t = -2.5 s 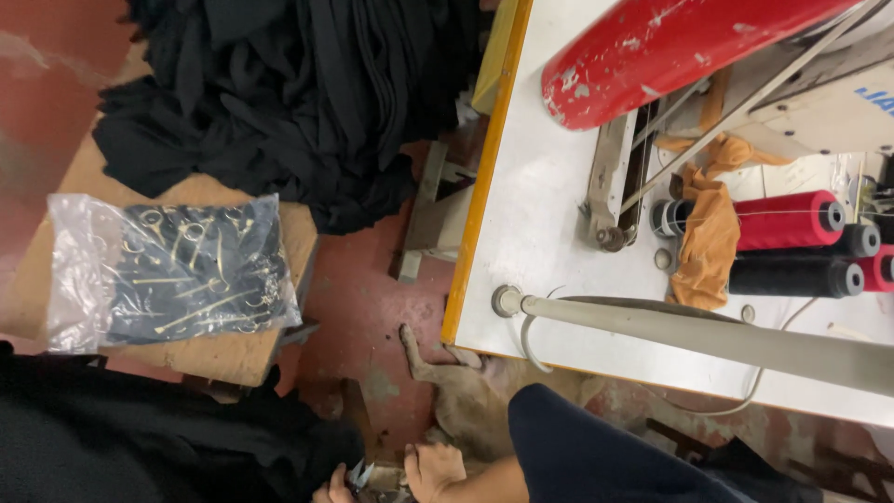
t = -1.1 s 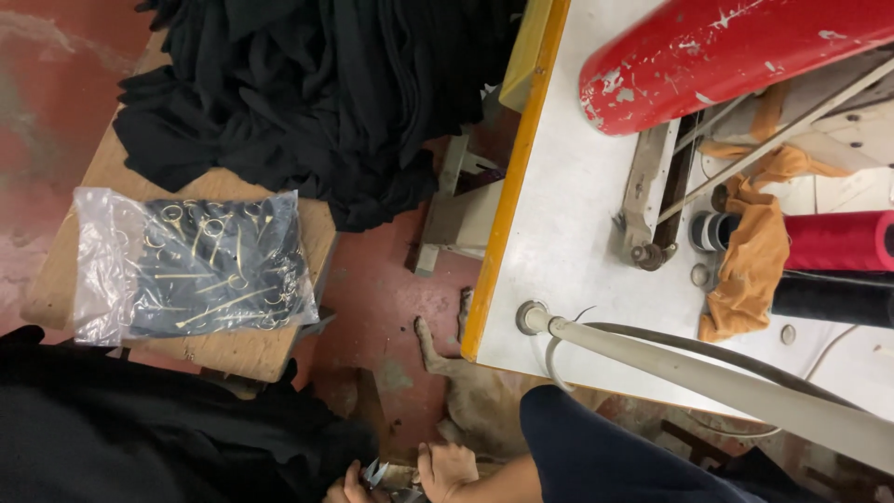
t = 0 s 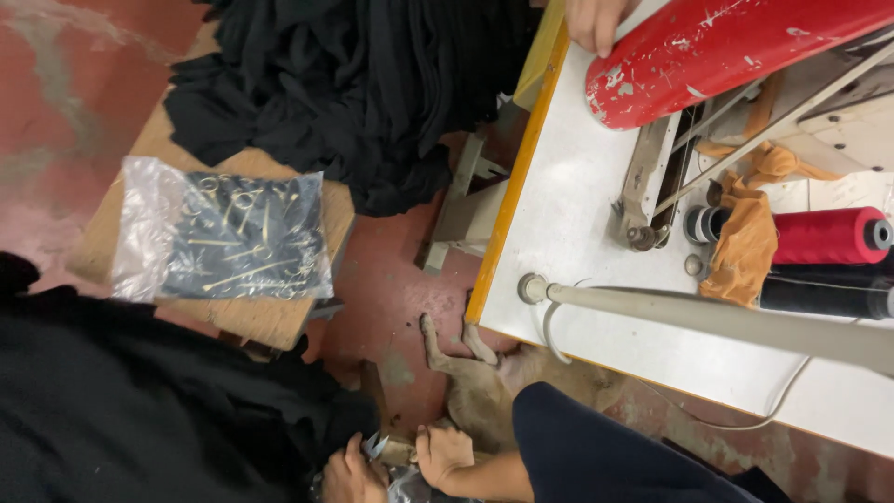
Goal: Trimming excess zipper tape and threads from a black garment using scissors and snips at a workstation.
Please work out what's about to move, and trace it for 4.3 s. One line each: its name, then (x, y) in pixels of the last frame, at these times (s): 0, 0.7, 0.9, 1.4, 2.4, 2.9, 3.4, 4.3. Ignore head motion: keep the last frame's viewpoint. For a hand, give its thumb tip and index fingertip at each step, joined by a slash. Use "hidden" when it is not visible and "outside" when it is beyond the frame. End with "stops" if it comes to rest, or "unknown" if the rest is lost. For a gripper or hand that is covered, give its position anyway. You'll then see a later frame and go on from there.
blue thread snips: (373, 447) outside outside outside outside outside outside outside
left hand: (366, 459)/(358, 434) outside outside outside outside outside outside outside
right hand: (420, 427)/(428, 450) (421, 427)/(436, 437) (415, 449)/(428, 443) (467, 423)/(455, 406) outside outside outside outside

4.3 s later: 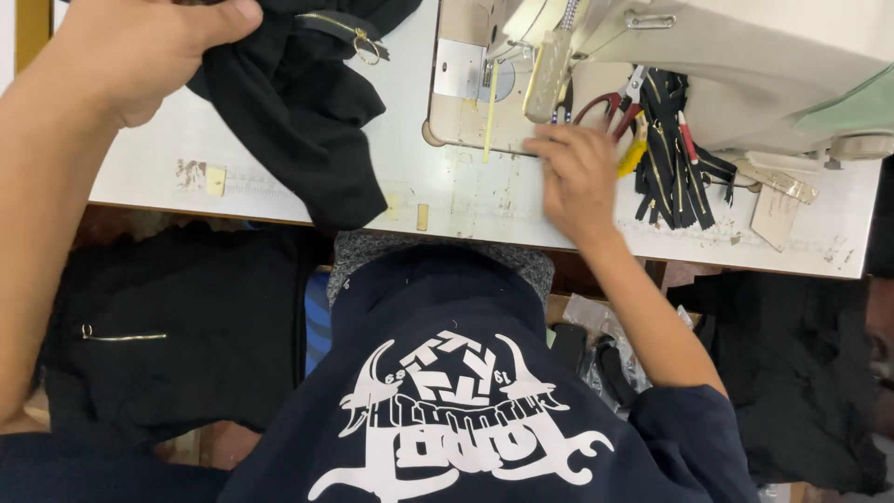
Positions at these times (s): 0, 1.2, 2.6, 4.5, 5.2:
black garment with ring-pull zipper: (286, 95) (317, 116) (345, 126) (357, 137) (360, 132)
blue thread snips: (562, 109) (559, 141) stops
left hand: (250, 9)/(227, 7) (258, 59)/outside (321, 89)/(315, 61) unknown
right hand: (546, 151)/(525, 143) (395, 156)/(383, 175) (498, 164)/(491, 162) (456, 148)/(464, 122) (459, 159)/(490, 125)

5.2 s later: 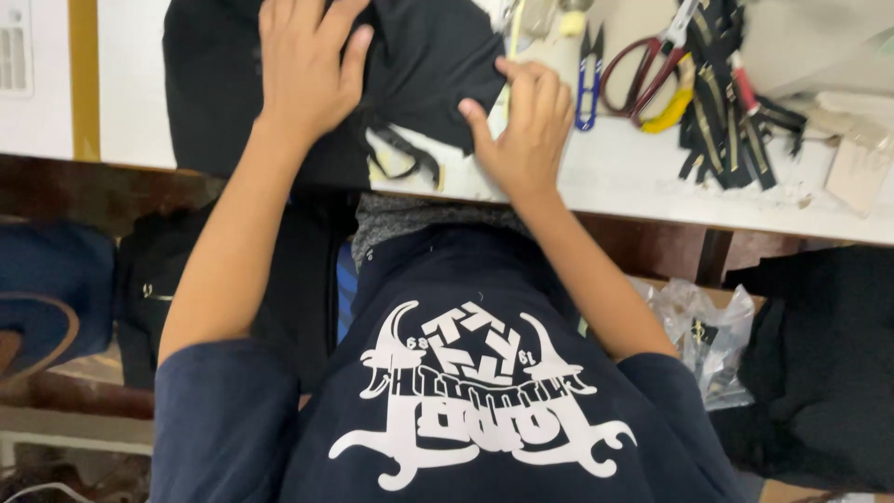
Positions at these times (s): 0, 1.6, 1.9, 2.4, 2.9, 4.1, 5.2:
black garment with ring-pull zipper: (366, 81) (315, 89) (332, 94) (276, 64) (263, 90) (275, 81) (307, 66)
right hand: (466, 102)/(501, 66) (457, 145)/(462, 127) (407, 58)/(415, 24) (473, 67)/(481, 33) (449, 86)/(462, 87) (451, 104)/(458, 98) (455, 105)/(461, 113)

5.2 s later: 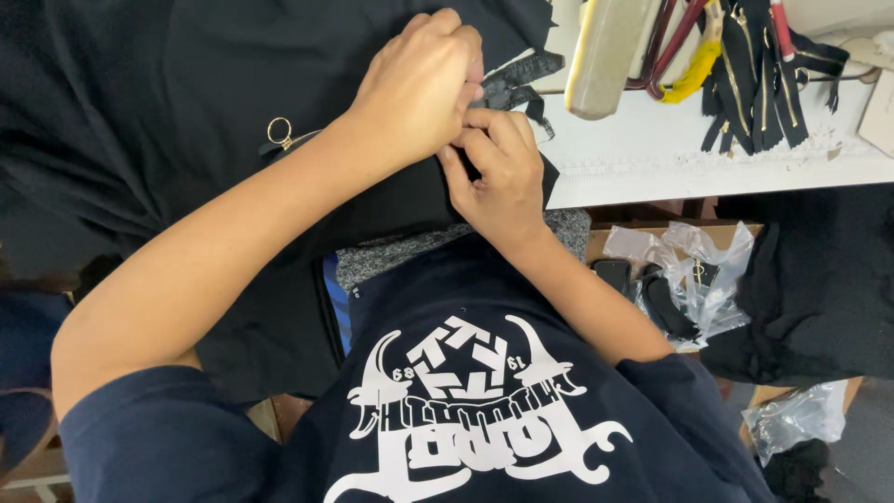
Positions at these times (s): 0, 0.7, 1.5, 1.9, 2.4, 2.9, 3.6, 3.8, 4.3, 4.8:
black garment with ring-pull zipper: (244, 112) (231, 129) (218, 133) (219, 134) (226, 143) (226, 151) (222, 151) (229, 151) (229, 156) (224, 176)
left hand: (471, 91)/(464, 82) (407, 57)/(394, 22) (403, 59)/(388, 19) (390, 65)/(375, 32) (372, 127)/(373, 81) (362, 134)/(367, 121) (326, 116)/(362, 82) (385, 120)/(391, 91) (403, 133)/(395, 116) (381, 124)/(374, 124)
right hand: (444, 133)/(452, 141) (414, 123)/(426, 121) (435, 112)/(430, 104) (434, 110)/(434, 114) (438, 108)/(424, 110) (438, 107)/(424, 116) (418, 123)/(429, 123) (418, 125)/(429, 121) (414, 128)/(424, 118) (410, 132)/(422, 127)

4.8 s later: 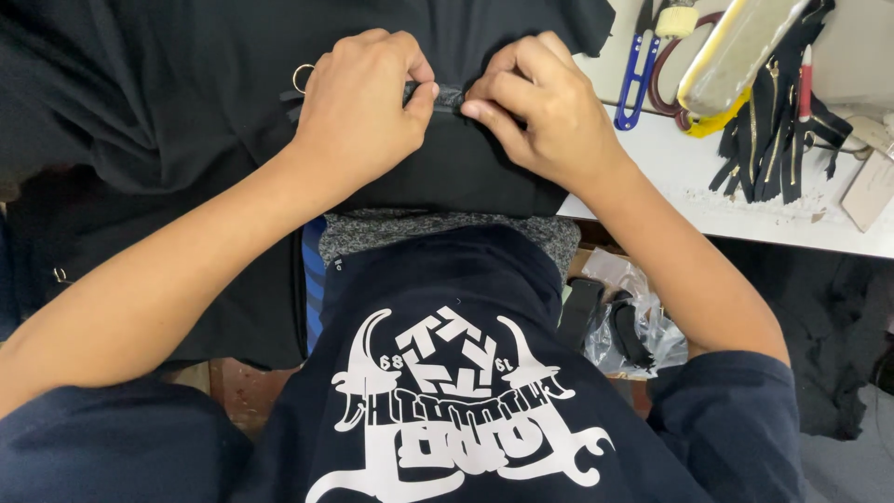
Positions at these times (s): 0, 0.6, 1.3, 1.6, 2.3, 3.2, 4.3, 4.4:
black garment with ring-pull zipper: (251, 101) (241, 106) (238, 105) (243, 100) (250, 83) (274, 78) outside outside
left hand: (426, 88)/(419, 86) (425, 90)/(423, 77) (427, 93)/(402, 92) (427, 87)/(411, 85) (426, 93)/(411, 95) (445, 101)/(443, 105) unknown
right hand: (464, 100)/(476, 98) (462, 97)/(464, 92) (443, 96)/(469, 99) (443, 95)/(470, 97) (451, 97)/(460, 93) (512, 97)/(525, 80) (520, 46)/(530, 7) (508, 27)/(506, 4)

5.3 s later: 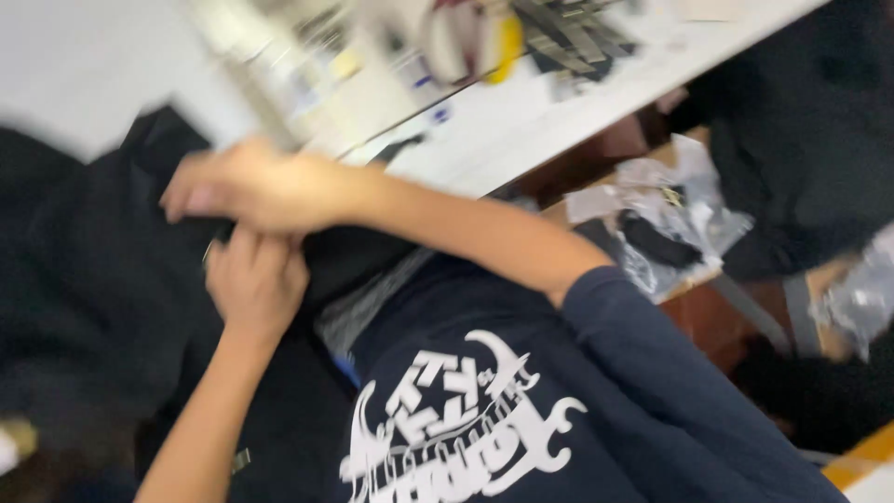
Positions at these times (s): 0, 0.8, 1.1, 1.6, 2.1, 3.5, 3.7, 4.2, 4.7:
black garment with ring-pull zipper: (126, 286) (124, 290) (125, 290) (118, 295) (125, 291) (115, 314) (106, 312) (114, 308) (121, 311)
left hand: (290, 235)/(284, 242) (278, 222)/(277, 225) (286, 218)/(286, 224) (284, 218)/(280, 222) (287, 223)/(282, 225) (256, 207)/(263, 206) (251, 211)/(249, 234) (275, 205)/(256, 219) (243, 238)/(258, 251)
right hand: (189, 197)/(174, 215) (310, 221)/(316, 209) (315, 218)/(307, 207) (302, 214)/(299, 220) (304, 210)/(295, 220) (308, 208)/(308, 217) stops

